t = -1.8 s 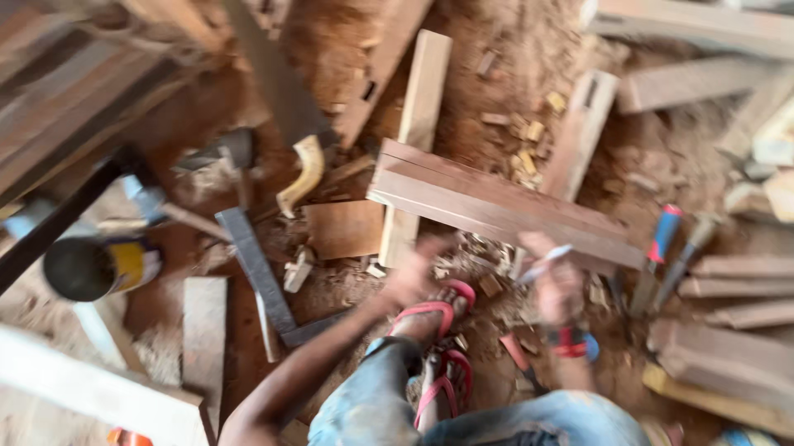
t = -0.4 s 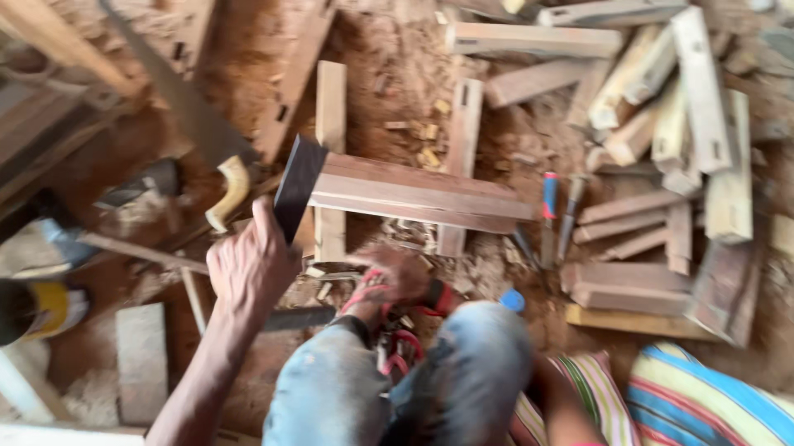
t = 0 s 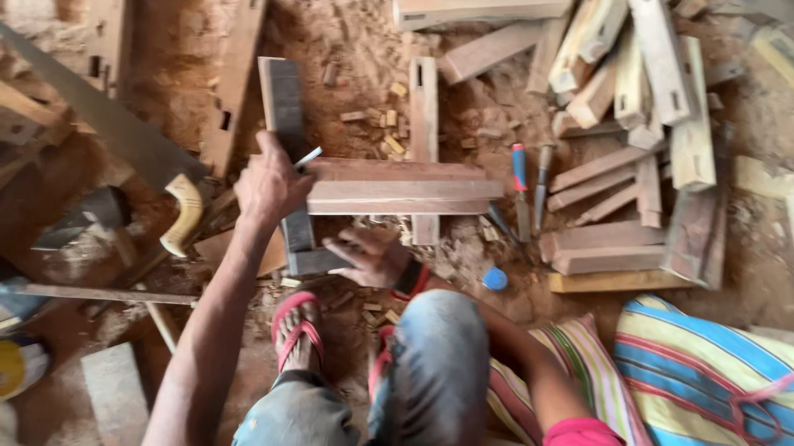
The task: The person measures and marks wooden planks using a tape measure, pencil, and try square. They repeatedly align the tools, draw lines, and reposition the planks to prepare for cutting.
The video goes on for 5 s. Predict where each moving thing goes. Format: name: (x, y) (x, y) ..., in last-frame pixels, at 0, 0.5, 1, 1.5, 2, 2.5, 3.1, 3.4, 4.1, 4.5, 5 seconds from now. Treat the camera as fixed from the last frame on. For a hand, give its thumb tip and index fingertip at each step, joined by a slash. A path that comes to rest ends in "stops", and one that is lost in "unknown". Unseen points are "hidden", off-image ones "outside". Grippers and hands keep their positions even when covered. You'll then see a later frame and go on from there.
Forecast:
metal try square: (293, 186) (302, 154) (292, 156) (292, 152) (288, 153) (290, 157) (318, 191) (346, 202) (351, 168) (386, 167) (386, 169)
pale blue marking pencil: (308, 157) (256, 174) (256, 182) (258, 182) (265, 185) (260, 239) (318, 278) (357, 247) (431, 189) (425, 194) (422, 199)
wooden plank with gray streak: (404, 192) (404, 192) (404, 192) (404, 192) (404, 192) (404, 192) (404, 192) (373, 201) (291, 205) (272, 201) (268, 202)
left hand: (309, 167)/(274, 146) (272, 181)/(264, 174) (277, 187)/(272, 181) (279, 186)/(275, 181) (275, 169)/(278, 172) (274, 223)/(273, 220) (340, 280)/(337, 247) (338, 295)/(341, 249) (330, 247)/(325, 216) (355, 234)/(357, 207) (355, 235)/(359, 209)
right hand: (342, 274)/(330, 241) (332, 224)/(334, 196) (329, 222)/(324, 196) (329, 222)/(323, 194) (323, 221)/(318, 194) (325, 222)/(320, 198) (348, 237)/(333, 225) (443, 201)/(432, 193) (431, 192)/(431, 192) (417, 194)/(421, 195) (414, 196)/(415, 194)

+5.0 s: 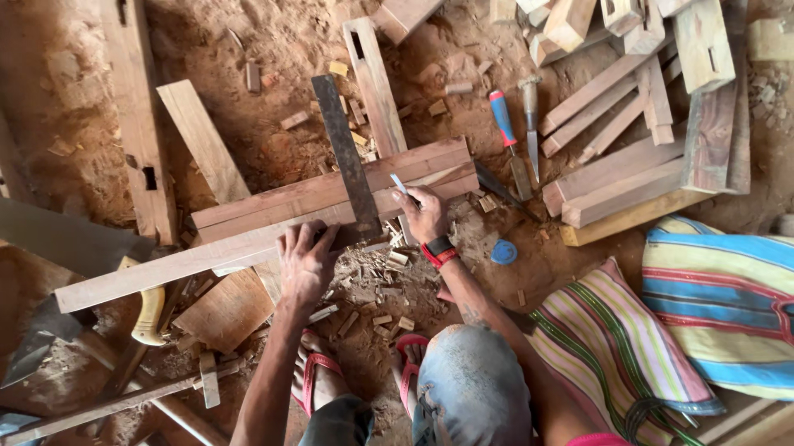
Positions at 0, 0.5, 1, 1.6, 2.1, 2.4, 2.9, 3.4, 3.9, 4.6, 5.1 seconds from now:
metal try square: (352, 173) (349, 170) (349, 170) (350, 170) (349, 171) (349, 170) (349, 170) (348, 170) (353, 172) (327, 177) (112, 302)
pale blue marking pencil: (403, 188) (400, 192) (400, 193) (402, 194) (401, 195) (400, 194) (400, 193) (401, 190) (392, 204) (423, 175) (411, 182)
left hand: (342, 252)/(337, 224) (340, 255)/(334, 224) (340, 255)/(334, 224) (341, 257)/(335, 227) (339, 257)/(336, 229) (338, 251)/(339, 226) (338, 247)/(340, 224) (337, 244)/(340, 224) (338, 235)/(342, 224) (327, 263)/(316, 236) (233, 339)/(188, 341)
right hand: (393, 188)/(394, 184) (394, 190)/(397, 189) (393, 192)/(397, 189) (395, 192)/(397, 190) (395, 194)/(398, 190) (395, 193)/(397, 189) (394, 192)/(396, 189) (394, 190)/(398, 187) (387, 202)/(382, 190) (409, 176)/(404, 179) (284, 237)/(271, 214)

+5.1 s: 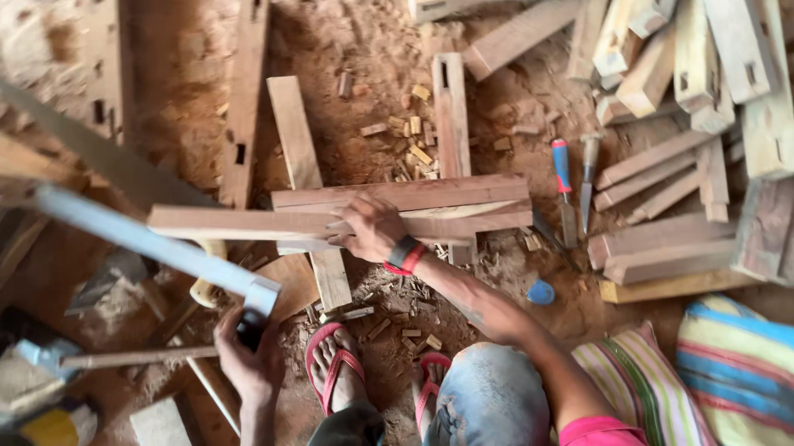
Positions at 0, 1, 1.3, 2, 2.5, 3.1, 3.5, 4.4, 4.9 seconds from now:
metal try square: (186, 256) (258, 234) (350, 261) (409, 205) (422, 147) (349, 178) stops
pale blue marking pencil: (470, 208) (443, 216) (416, 228) (330, 265) (300, 299) (267, 286) (292, 289) (285, 273) (300, 256)
wooden plank with gray streak: (313, 225) (438, 207) (434, 208) (434, 208) (434, 208) (440, 206) stops
left hand: (277, 317)/(240, 309) (317, 312)/(288, 292) (365, 309)/(339, 278) (294, 255)/(312, 250) (277, 261)/(284, 254) (269, 270)/(272, 261) (294, 274)/(291, 259) (292, 265)/(302, 256) (312, 240)/(315, 231)
right hand: (340, 234)/(334, 210) (419, 219)/(428, 219) (365, 331)/(352, 294) (384, 299)/(385, 287) (413, 228)/(426, 203) (403, 244)/(393, 221) (404, 246)/(393, 225) (405, 244)/(391, 222) (401, 242)/(388, 220)

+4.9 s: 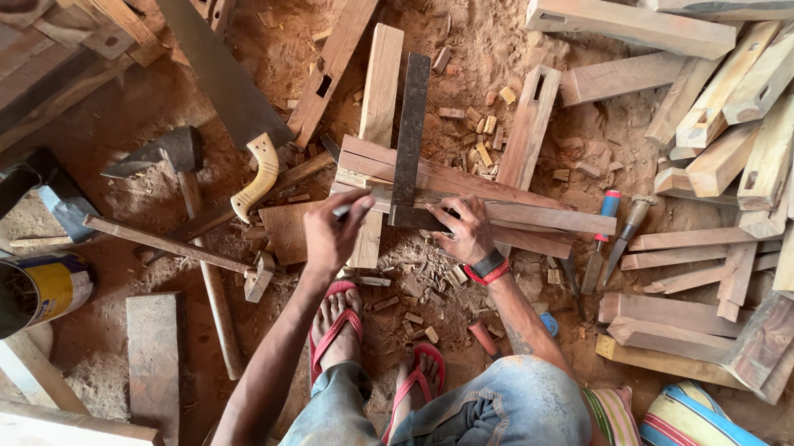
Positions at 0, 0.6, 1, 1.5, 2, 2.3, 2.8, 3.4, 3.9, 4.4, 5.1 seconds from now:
metal try square: (408, 154) (406, 153) (405, 152) (396, 210) (408, 225) (416, 203) (452, 181) (467, 188) stops
pale blue marking pencil: (344, 209) (379, 207) (438, 222) (504, 239) (563, 254) (610, 233) (504, 238) (496, 242) (493, 242) stops
wooden plank with gray streak: (491, 212) (492, 210) (490, 211) (488, 215) (488, 215) (475, 213) (354, 206) stops
left hand: (363, 198)/(365, 191) (387, 217)/(384, 203) (374, 244)/(374, 227) (400, 303)/(413, 269) (384, 332)/(410, 289) (392, 291)/(393, 252) (403, 264)/(420, 223) (417, 248)/(433, 229) (409, 251)/(427, 231) (417, 255)/(431, 233) (419, 250)/(435, 230)
right hand: (432, 232)/(429, 206) (422, 234)/(427, 206) (421, 233)/(427, 208) (411, 286)/(413, 265) (561, 243)/(554, 232) (602, 215)/(599, 231) (488, 223)/(491, 216) (479, 224)/(482, 224) (477, 225)/(478, 227) (479, 228)/(479, 231) (485, 242)/(489, 234)

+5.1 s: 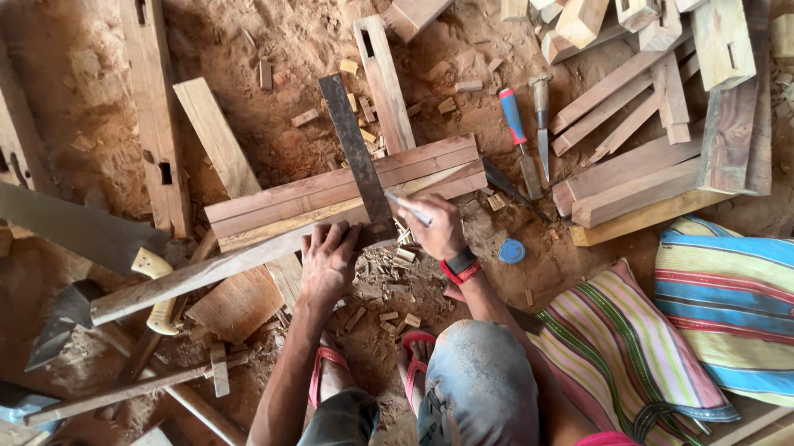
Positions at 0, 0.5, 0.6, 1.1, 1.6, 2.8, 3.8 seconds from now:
metal try square: (362, 168) (360, 173) (335, 177) (229, 227) (225, 232) (232, 232) (368, 155)
pale blue marking pencil: (409, 208) (440, 200) (409, 191) (337, 205) (411, 261) (380, 186) (423, 162)
wooden plank with gray streak: (248, 258) (249, 257) (248, 258) (273, 260) (351, 307) (359, 302) (359, 302)
reddish wooden plank: (459, 187) (459, 187) (459, 187) (459, 187) (459, 187) (348, 227) (273, 224)
left hand: (356, 251)/(358, 225) (346, 252)/(350, 227) (338, 265)/(335, 237) (292, 310)/(263, 288) (290, 311)/(260, 292) (295, 313)/(268, 295) (354, 236)/(355, 210)
right hand: (405, 210)/(405, 200) (429, 212)/(423, 199) (401, 211)/(397, 194) (349, 240)/(340, 215) (418, 298)/(411, 272) (389, 221)/(379, 202) (409, 180)/(416, 171)

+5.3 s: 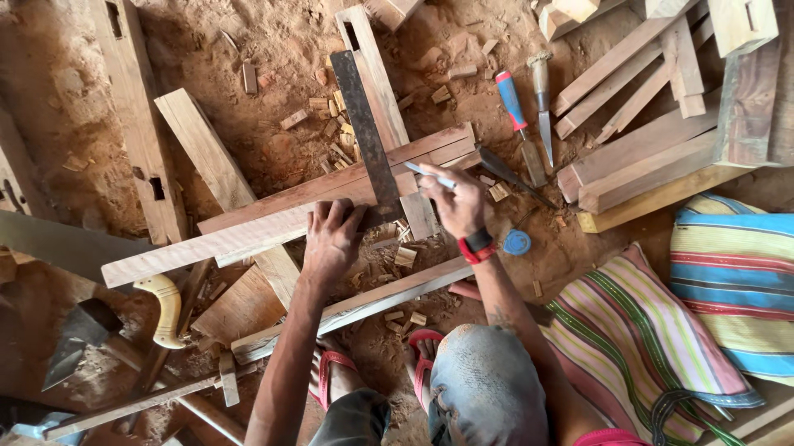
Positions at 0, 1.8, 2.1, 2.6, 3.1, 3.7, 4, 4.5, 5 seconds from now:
metal try square: (375, 155) (380, 185) (372, 130) (289, 177) (287, 177) (290, 176) (282, 176) (282, 172) (260, 215)
pale blue marking pencil: (429, 175) (96, 273) (145, 263) (246, 233) (250, 229) (251, 225) (211, 229) hidden hidden
reddish wooden plank: (267, 233) (237, 234) (294, 213) (371, 199) (372, 198) (377, 196) (380, 194) (386, 190) (386, 207)
left hand: (365, 230)/(363, 207) (97, 264)/(119, 256) (156, 239)/(165, 251) (269, 224)/(260, 235) (274, 222)/(270, 233) (278, 219)/(274, 232) (210, 217)/(232, 219) (282, 249)/(282, 247) (306, 299)/(300, 290)
right hand: (430, 179)/(425, 167) (368, 262)/(362, 234) (377, 223)/(386, 185) (354, 233)/(330, 213) (354, 231)/(330, 215) (357, 229)/(330, 215) (343, 236)/(326, 215) (345, 235)/(328, 214) (334, 279)/(311, 261)

